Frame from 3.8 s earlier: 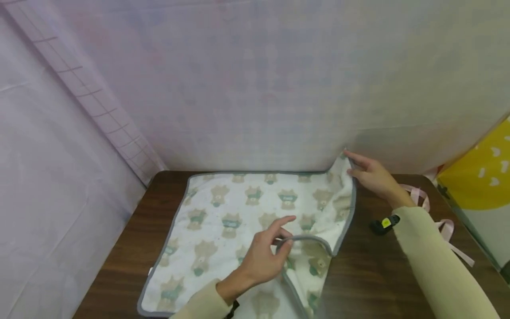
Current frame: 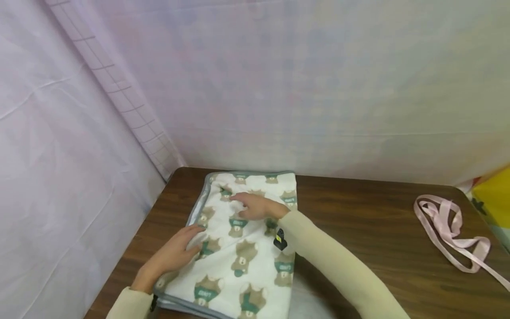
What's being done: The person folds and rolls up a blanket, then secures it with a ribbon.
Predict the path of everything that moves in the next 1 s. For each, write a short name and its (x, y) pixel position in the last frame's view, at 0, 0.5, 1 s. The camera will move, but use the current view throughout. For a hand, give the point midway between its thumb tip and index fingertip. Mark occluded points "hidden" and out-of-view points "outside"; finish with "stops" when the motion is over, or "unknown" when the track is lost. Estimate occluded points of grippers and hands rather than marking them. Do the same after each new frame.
left hand: (212, 234) (233, 225) unknown
right hand: (242, 204) (259, 221) unknown

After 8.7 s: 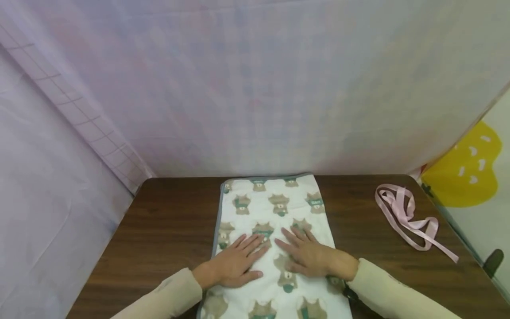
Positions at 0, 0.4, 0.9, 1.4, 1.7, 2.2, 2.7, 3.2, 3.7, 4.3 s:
left hand: (271, 254) (262, 276) (260, 298) (259, 298) (259, 296) (252, 245) (260, 275) (256, 297) (256, 304) outside
right hand: (288, 249) (302, 284) (300, 226) (289, 194) (290, 189) (275, 199) (286, 208) (299, 275) (312, 308) outside

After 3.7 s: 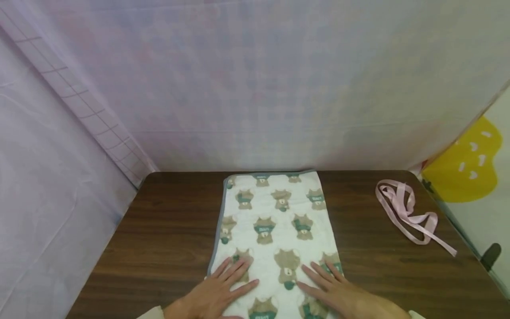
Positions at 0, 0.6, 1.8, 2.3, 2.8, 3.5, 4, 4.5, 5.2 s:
white bear-print blanket with gray trim: (273, 246) (273, 246) (273, 246) (275, 236) (276, 233) (276, 228) (276, 221) (276, 211) hidden
left hand: (260, 296) (261, 315) (258, 301) (246, 267) (238, 241) (235, 215) (233, 195) (231, 175) unknown
right hand: (314, 299) outside unknown

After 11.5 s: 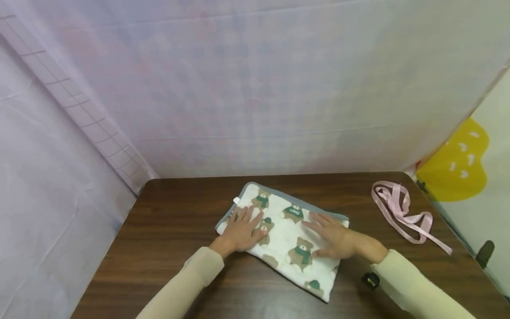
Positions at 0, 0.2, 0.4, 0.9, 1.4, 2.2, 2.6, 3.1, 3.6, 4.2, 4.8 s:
left hand: (272, 219) (271, 222) (271, 225) (272, 223) (274, 218) (276, 216) (280, 228) (283, 233) (282, 230) (283, 227) (291, 261)
right hand: (313, 236) (312, 234) (310, 234) (311, 236) (309, 247) (303, 255) (299, 241) (299, 246) (296, 245) (294, 244) (298, 259)

